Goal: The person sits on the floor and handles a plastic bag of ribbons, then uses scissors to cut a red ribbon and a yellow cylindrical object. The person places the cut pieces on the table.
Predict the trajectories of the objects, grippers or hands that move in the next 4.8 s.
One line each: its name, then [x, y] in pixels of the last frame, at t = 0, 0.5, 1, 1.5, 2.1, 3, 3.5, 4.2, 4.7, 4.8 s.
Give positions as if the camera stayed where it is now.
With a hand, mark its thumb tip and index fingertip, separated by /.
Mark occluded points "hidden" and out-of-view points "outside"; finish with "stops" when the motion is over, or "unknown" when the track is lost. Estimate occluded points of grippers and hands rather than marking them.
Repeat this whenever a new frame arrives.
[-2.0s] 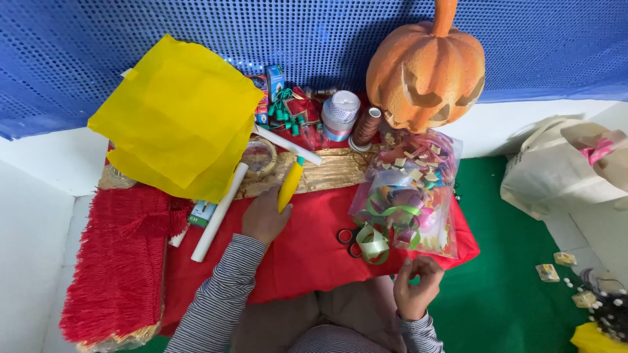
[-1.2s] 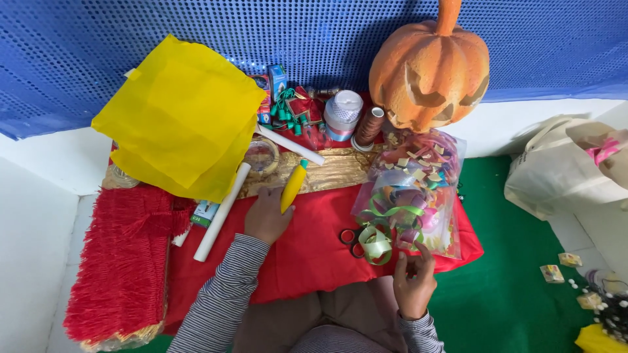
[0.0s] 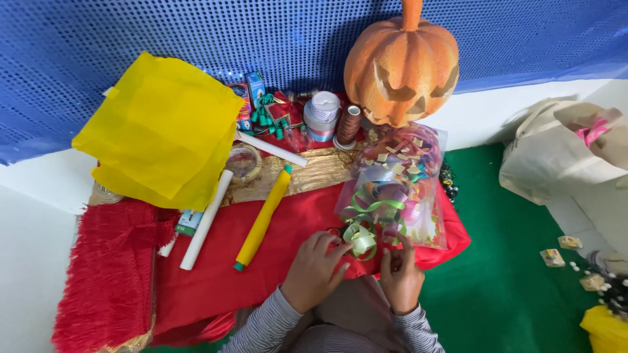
pale green satin ribbon: [359, 240] [361, 237] [361, 237] [363, 233] [360, 243] [353, 273] stops
left hand: [350, 261]/[350, 242] [368, 261]/[377, 252] [367, 263]/[375, 248] [364, 242]/[354, 205] [361, 213]/[369, 206] [357, 210]/[361, 208] [356, 213]/[360, 208] [355, 210]/[357, 209] stops
right hand: [388, 253]/[401, 236] [384, 257]/[395, 241] [381, 264]/[385, 247] [365, 257]/[382, 230] [374, 215]/[390, 190] [355, 218]/[359, 200] [374, 212]/[402, 175] [360, 217]/[378, 194] [359, 247]/[370, 215] [354, 255]/[367, 215]

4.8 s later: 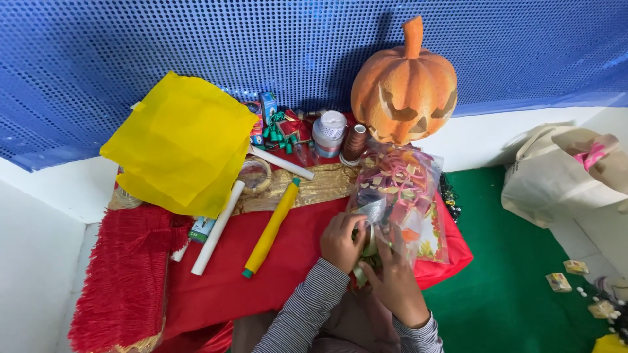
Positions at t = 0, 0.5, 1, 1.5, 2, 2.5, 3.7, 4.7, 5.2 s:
left hand: [361, 221]/[363, 216] [364, 221]/[364, 217] [365, 225]/[365, 220] [366, 225]/[366, 221] [363, 223]/[363, 219] [371, 264]/[378, 214] [368, 242]/[362, 211] stops
right hand: [361, 264]/[374, 225] [367, 254]/[399, 221] [362, 236]/[374, 220] [398, 240]/[411, 211] [378, 276]/[387, 219] [367, 234]/[380, 198] [389, 229]/[383, 208] [399, 223]/[419, 206] [399, 215]/[400, 210]

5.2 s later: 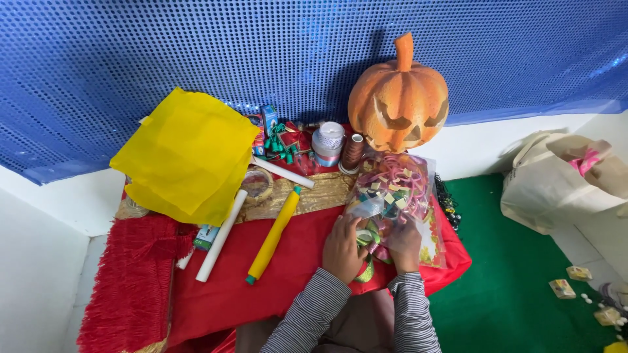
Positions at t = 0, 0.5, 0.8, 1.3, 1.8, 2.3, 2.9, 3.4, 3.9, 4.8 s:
left hand: [365, 248]/[360, 218] [364, 249]/[359, 219] [366, 249]/[359, 218] [352, 238]/[353, 216] [373, 265]/[368, 218] [370, 257]/[363, 217] [374, 275]/[368, 220] [356, 250]/[353, 213] [358, 247]/[345, 213] [348, 233]/[343, 213]
right hand: [396, 221]/[397, 216] [389, 220]/[385, 226] [382, 226]/[387, 230] [369, 242]/[366, 237] [369, 235]/[366, 234] [368, 234]/[370, 229] [375, 226]/[376, 219] [354, 236]/[360, 243] [372, 262]/[374, 264] [362, 268]/[367, 256]

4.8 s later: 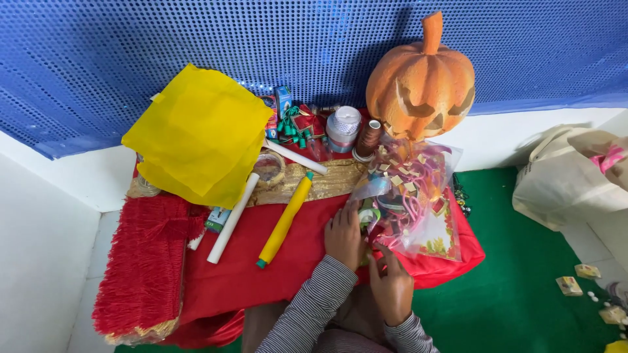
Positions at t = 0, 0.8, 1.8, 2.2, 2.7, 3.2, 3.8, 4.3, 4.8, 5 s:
dark red ribbon: [375, 235] [310, 290] [305, 266] [325, 252] [317, 254] [314, 267] [292, 283] [234, 275] [215, 283] [217, 283]
thin pale pink ribbon: hidden [366, 242] [366, 242] [366, 242] [365, 244] [355, 245] [342, 252] [219, 290] [250, 274] [255, 274]
left hand: [359, 221]/[355, 201] [360, 215]/[354, 201] [366, 240]/[360, 235] [368, 251]/[343, 202] [354, 242]/[348, 239] [347, 245]/[349, 244] [311, 260]/[315, 264] [215, 271]/[217, 269] [225, 255]/[230, 248] [231, 252]/[236, 244]
right hand: [371, 257]/[378, 246] [295, 321]/[291, 313] [357, 273]/[362, 271] [363, 253]/[367, 251] [358, 259]/[371, 253] [359, 253]/[367, 232] [369, 246]/[367, 229] [384, 244]/[384, 239] [378, 250]/[386, 228] [379, 253]/[387, 227]

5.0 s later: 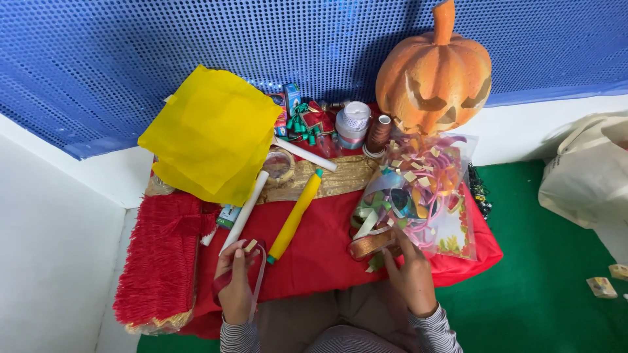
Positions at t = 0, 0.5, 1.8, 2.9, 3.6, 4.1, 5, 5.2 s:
dark red ribbon: [224, 279] [225, 281] [334, 287] [326, 296] [318, 299] [276, 299] [140, 324] [132, 321]
thin pale pink ribbon: [260, 272] [264, 268] [369, 264] [365, 275] [359, 278] [330, 265] [250, 286] [245, 286]
left hand: [237, 250]/[242, 242] [243, 251]/[244, 234] [373, 283]/[360, 262] [359, 282]/[364, 269] [352, 280]/[355, 277] [307, 275]/[313, 275] [131, 341]/[130, 332] [126, 332]/[125, 328]
right hand: [385, 251]/[393, 225] [400, 253]/[405, 231] [377, 267]/[375, 262] [373, 275]/[386, 259] [376, 269]/[357, 255] [378, 247]/[370, 233] [385, 232]/[390, 235] [386, 235]/[388, 235]

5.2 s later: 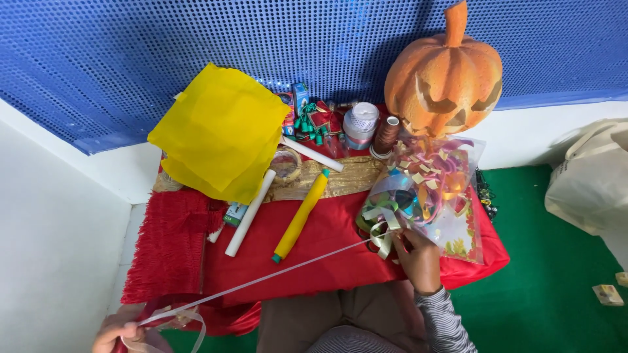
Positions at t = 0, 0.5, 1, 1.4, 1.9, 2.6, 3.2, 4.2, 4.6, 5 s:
dark red ribbon: [142, 316] [260, 243] [346, 265] [369, 261] [364, 256] [350, 257] [339, 245] [287, 211] [290, 189] [298, 182]
thin pale pink ribbon: [253, 283] [299, 282] [359, 250] [391, 246] [391, 239] [375, 256] [363, 268] [319, 234] [310, 187] hidden
pale green satin ribbon: [382, 230] [387, 234] [387, 234] [390, 225] [392, 221] [386, 237] [354, 226] [365, 210] stops
left hand: [137, 326]/[136, 322] [233, 265]/[240, 272] [388, 263]/[377, 261] [408, 250]/[397, 244] [395, 239]/[388, 238] [378, 265]/[375, 270] [362, 243]/[354, 254] [310, 217]/[310, 221] [321, 187]/[305, 215] [331, 212]/[309, 205]
right hand: [394, 236]/[396, 236] [413, 240]/[404, 233] [412, 234]/[405, 244] [411, 236]/[403, 229] [410, 235]/[402, 233] [409, 235]/[411, 235] [418, 226]/[420, 233] [394, 232]/[402, 219] [392, 252]/[401, 222] [398, 240]/[411, 235]

